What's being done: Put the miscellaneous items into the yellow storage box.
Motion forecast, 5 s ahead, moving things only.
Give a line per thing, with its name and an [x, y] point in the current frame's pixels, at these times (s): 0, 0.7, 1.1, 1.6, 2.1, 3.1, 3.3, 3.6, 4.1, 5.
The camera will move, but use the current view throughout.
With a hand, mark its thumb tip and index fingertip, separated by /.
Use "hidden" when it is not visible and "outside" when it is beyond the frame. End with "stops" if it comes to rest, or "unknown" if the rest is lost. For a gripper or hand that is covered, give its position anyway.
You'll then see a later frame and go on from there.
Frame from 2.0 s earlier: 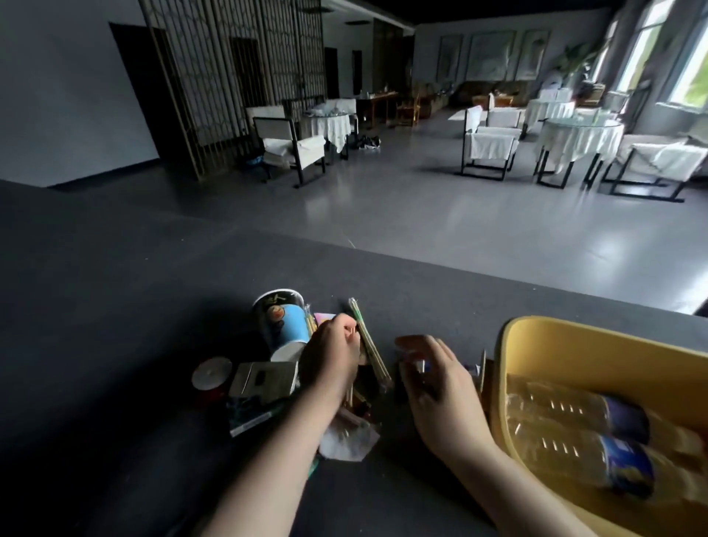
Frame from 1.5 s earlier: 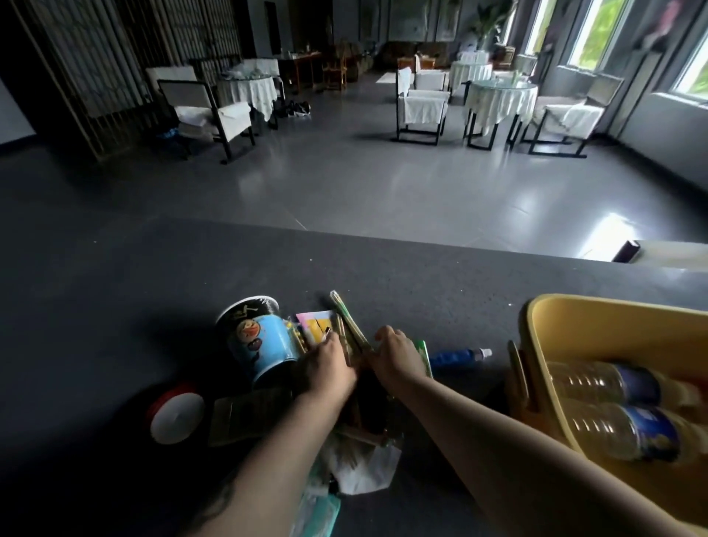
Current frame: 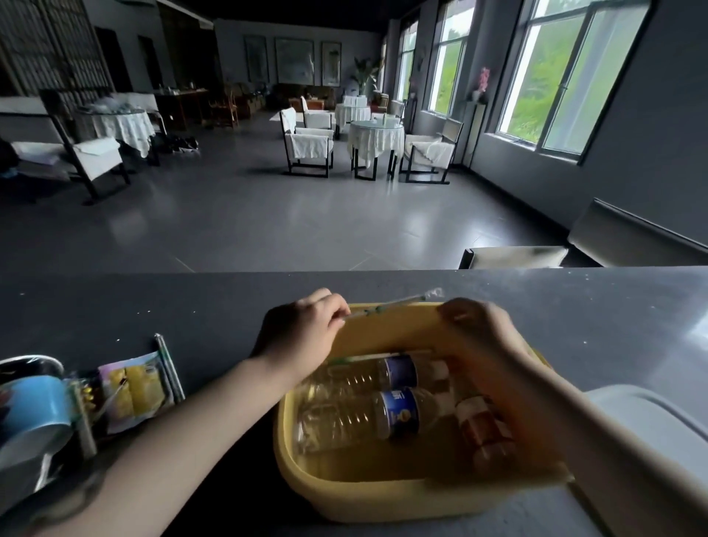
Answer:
wrapped disposable chopsticks: [371, 310] [364, 358] [364, 358] [364, 358] [364, 358] hidden hidden hidden hidden hidden
wrapped disposable chopsticks: [83, 419] [83, 419] [77, 418] [71, 417] [70, 350] [359, 327] [377, 342] [387, 355] [363, 363] [363, 363]
wrapped disposable chopsticks: [170, 371] [170, 371] [170, 371] [178, 376] [186, 319] [374, 356] [372, 356] [369, 356] stops
blue and black instant noodle cup: [31, 410] [31, 410] [31, 410] [31, 410] [31, 410] [31, 410] [31, 410] [31, 410] [31, 410] [52, 406]
left hand: [343, 320]/[345, 316] [381, 326]/[378, 317] [100, 385]/[104, 378] [111, 426]/[92, 425] [101, 355]/[86, 342] [370, 333]/[381, 319] [388, 340]/[407, 334] [391, 351]/[398, 342] [248, 320]/[252, 313] [60, 379]/outside
right hand: [443, 327]/[435, 310] [481, 329]/[479, 303] [164, 381]/[163, 340] [164, 400]/[190, 390] [193, 348]/[187, 347] [404, 346]/[395, 333] [484, 308]/[477, 302] [484, 316]/[477, 304] [367, 320]/[367, 290] [144, 372]/[182, 363]

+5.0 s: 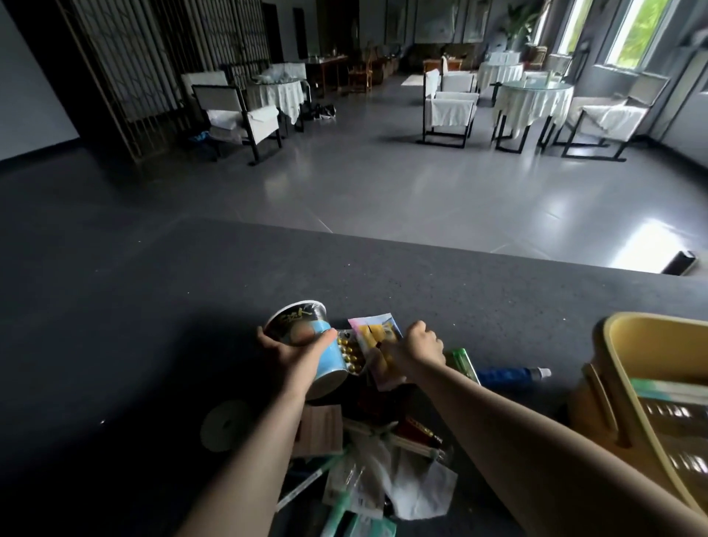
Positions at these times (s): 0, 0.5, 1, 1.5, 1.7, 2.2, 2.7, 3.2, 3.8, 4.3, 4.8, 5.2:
blue and black instant noodle cup: [310, 347] [310, 338] [621, 328] outside outside outside outside stops
yellow and pink snack packet: [379, 347] [388, 344] outside outside outside outside stops
white cigarette box: [315, 431] [315, 431] [315, 431] [315, 431] [315, 431] [315, 431] [315, 431] [315, 431] [316, 415] [465, 329] outside [683, 400]
small red lighter: [382, 403] [382, 403] [382, 403] [382, 403] [382, 403] [382, 403] [382, 403] [382, 403] [371, 402] [591, 431] outside outside
left hand: [335, 329]/[259, 328] [335, 328]/[265, 316] [707, 365]/[574, 221] outside outside outside outside [371, 412]/[366, 385] [350, 431]/[329, 394] [511, 332]/[451, 304] outside outside/[703, 386]
right hand: [388, 336]/[413, 334] [398, 332]/[411, 331] outside outside outside outside outside [476, 418]/[473, 381] [358, 413]/[363, 379] [555, 377]/[557, 351] outside outside

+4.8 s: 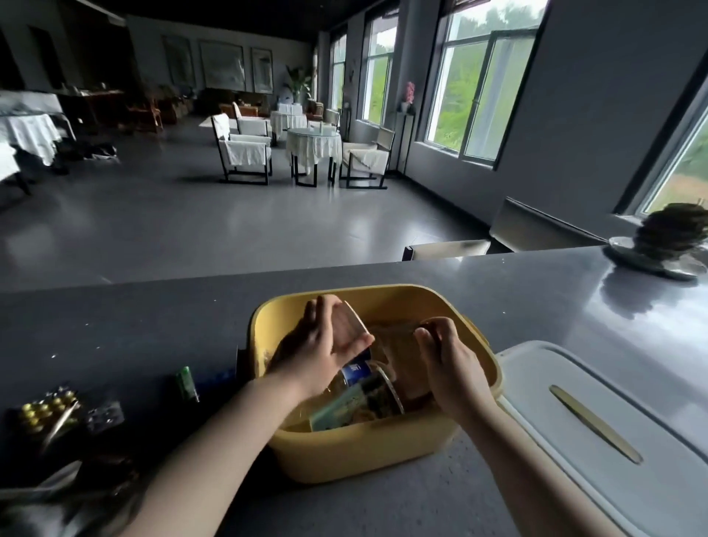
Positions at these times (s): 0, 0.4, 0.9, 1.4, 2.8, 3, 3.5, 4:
white cigarette box: [341, 329] [332, 348] [325, 356] stops
small dark red and gold pack: hidden hidden hidden hidden [104, 455] [97, 417] [322, 309] [371, 338]
small green pack: [187, 384] [187, 384] [187, 384] [187, 384] [169, 383] [164, 367] [402, 295] [409, 312]
left hand: [371, 334]/[344, 303] [357, 356]/[339, 333] [352, 366]/[342, 340] [364, 332]/[346, 316] [137, 457]/[111, 430] [128, 412]/[99, 389] [354, 324]/[333, 288] [377, 355]/[370, 327]
right hand: [417, 330]/[421, 333] [411, 326]/[421, 314] [399, 332]/[412, 311] [405, 329]/[418, 311] [163, 393]/[165, 368] [151, 379]/[158, 350] [400, 297]/[396, 278] [401, 316]/[397, 299]

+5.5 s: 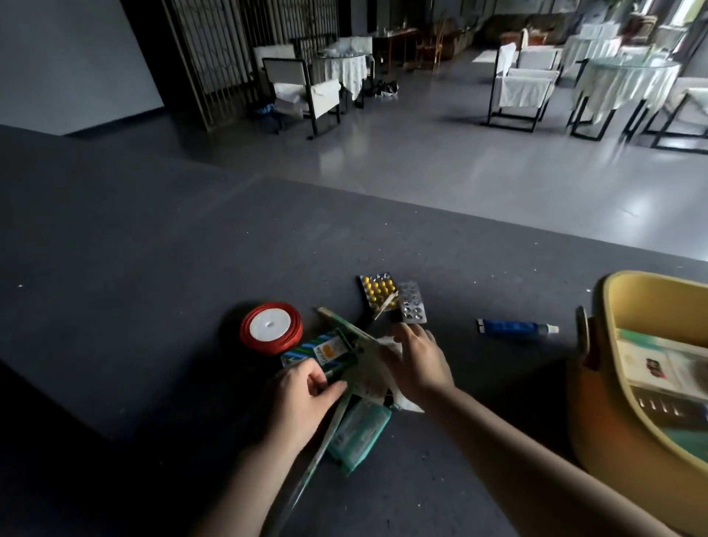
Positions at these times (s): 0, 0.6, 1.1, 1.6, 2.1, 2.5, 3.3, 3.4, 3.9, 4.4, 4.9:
long green item in clear wrapper: [321, 448] [351, 379] [692, 303] [666, 350] [667, 350] [670, 348] [670, 348] [670, 348] [670, 348] hidden hidden
wrapped disposable chopsticks: [365, 335] [390, 306] outside outside outside outside outside outside outside hidden hidden
green and blue striped box: [321, 353] [321, 353] [321, 353] [321, 353] [321, 353] [321, 353] [328, 356] [328, 354] [372, 316] outside [670, 336]
white tissue: [396, 376] [396, 376] [396, 376] [396, 376] [396, 376] [396, 376] [382, 365] [385, 365] [441, 367] outside outside
left hand: [348, 385]/[324, 392] [356, 386]/[344, 395] outside outside outside outside [348, 363]/[329, 333] [346, 362]/[328, 332] [398, 333]/[375, 297] outside [644, 345]/[650, 290]
right hand: [380, 345]/[389, 333] [398, 323]/[412, 329] outside outside outside outside [377, 377]/[376, 346] [378, 379]/[376, 358] [442, 341]/[445, 343] outside outside

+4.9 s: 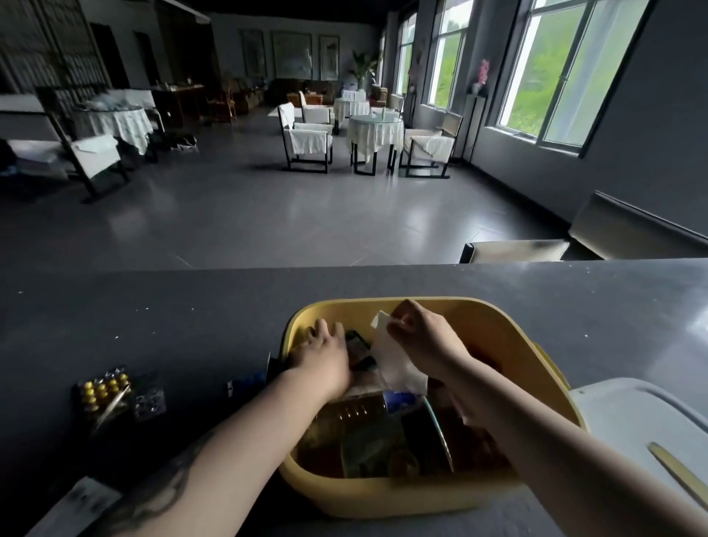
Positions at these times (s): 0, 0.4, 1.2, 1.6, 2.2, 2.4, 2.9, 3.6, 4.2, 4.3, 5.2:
green and blue striped box: [348, 349] [353, 362] [340, 369] stops
teal plastic case: outside outside outside outside outside outside outside [350, 399] [341, 425] hidden hidden
small metal binder clip: outside outside outside outside outside outside [96, 515] [425, 382] [367, 351] [368, 353] hidden
white-backed blister pack: [75, 508] [75, 508] [75, 508] [75, 508] [75, 508] [75, 508] [75, 508] [75, 508] [75, 508] [75, 508] [57, 534]
left hand: [337, 362]/[335, 313] [354, 378]/[344, 340] [212, 412]/[208, 386] outside outside outside outside [366, 432]/[355, 377] [342, 402]/[338, 384] [343, 393]/[339, 380] outside/[86, 465]
right hand: [389, 321]/[394, 323] [389, 337]/[395, 327] [276, 358]/[264, 337] outside/[35, 497] outside/[82, 534] outside/[89, 533] outside/[61, 524] [403, 383]/[412, 382] [343, 355]/[356, 346] [346, 357]/[358, 347] [109, 435]/[133, 384]

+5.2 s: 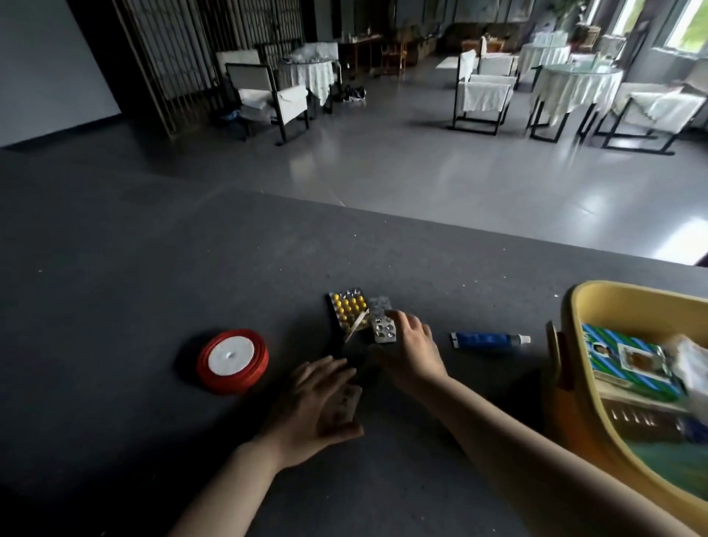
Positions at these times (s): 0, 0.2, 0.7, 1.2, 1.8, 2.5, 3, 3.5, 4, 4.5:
white-backed blister pack: [341, 405] [341, 420] [329, 380] [547, 354] [669, 330] [630, 343] [616, 340] stops
small silver blister pack: [382, 320] [379, 312] [397, 323] [690, 334] [685, 430] hidden hidden hidden hidden hidden
clear pen with black tip: [348, 335] [348, 335] [348, 335] [348, 335] [348, 335] [348, 335] [348, 335] [348, 335] [349, 339] [490, 299]
blue tube with white cap: [489, 340] [489, 340] [489, 340] [489, 340] [489, 340] [489, 340] [489, 340] [489, 340] [451, 338] [638, 317]
left hand: [363, 427]/[357, 361] [364, 459]/[364, 384] [363, 390]/[345, 361] [631, 394]/[569, 320] outside/[682, 300] [675, 376]/[643, 311] [514, 313]/[511, 307] [357, 345]/[354, 330] [352, 345]/[350, 341] [497, 304]/[486, 304]
right hand: [371, 344]/[385, 307] [364, 333]/[379, 300] [388, 332]/[399, 312] [680, 345]/[705, 330] [684, 445]/[658, 415] outside [696, 362]/[703, 346] [437, 357]/[445, 315] [447, 351]/[453, 320] [634, 342]/[633, 302]

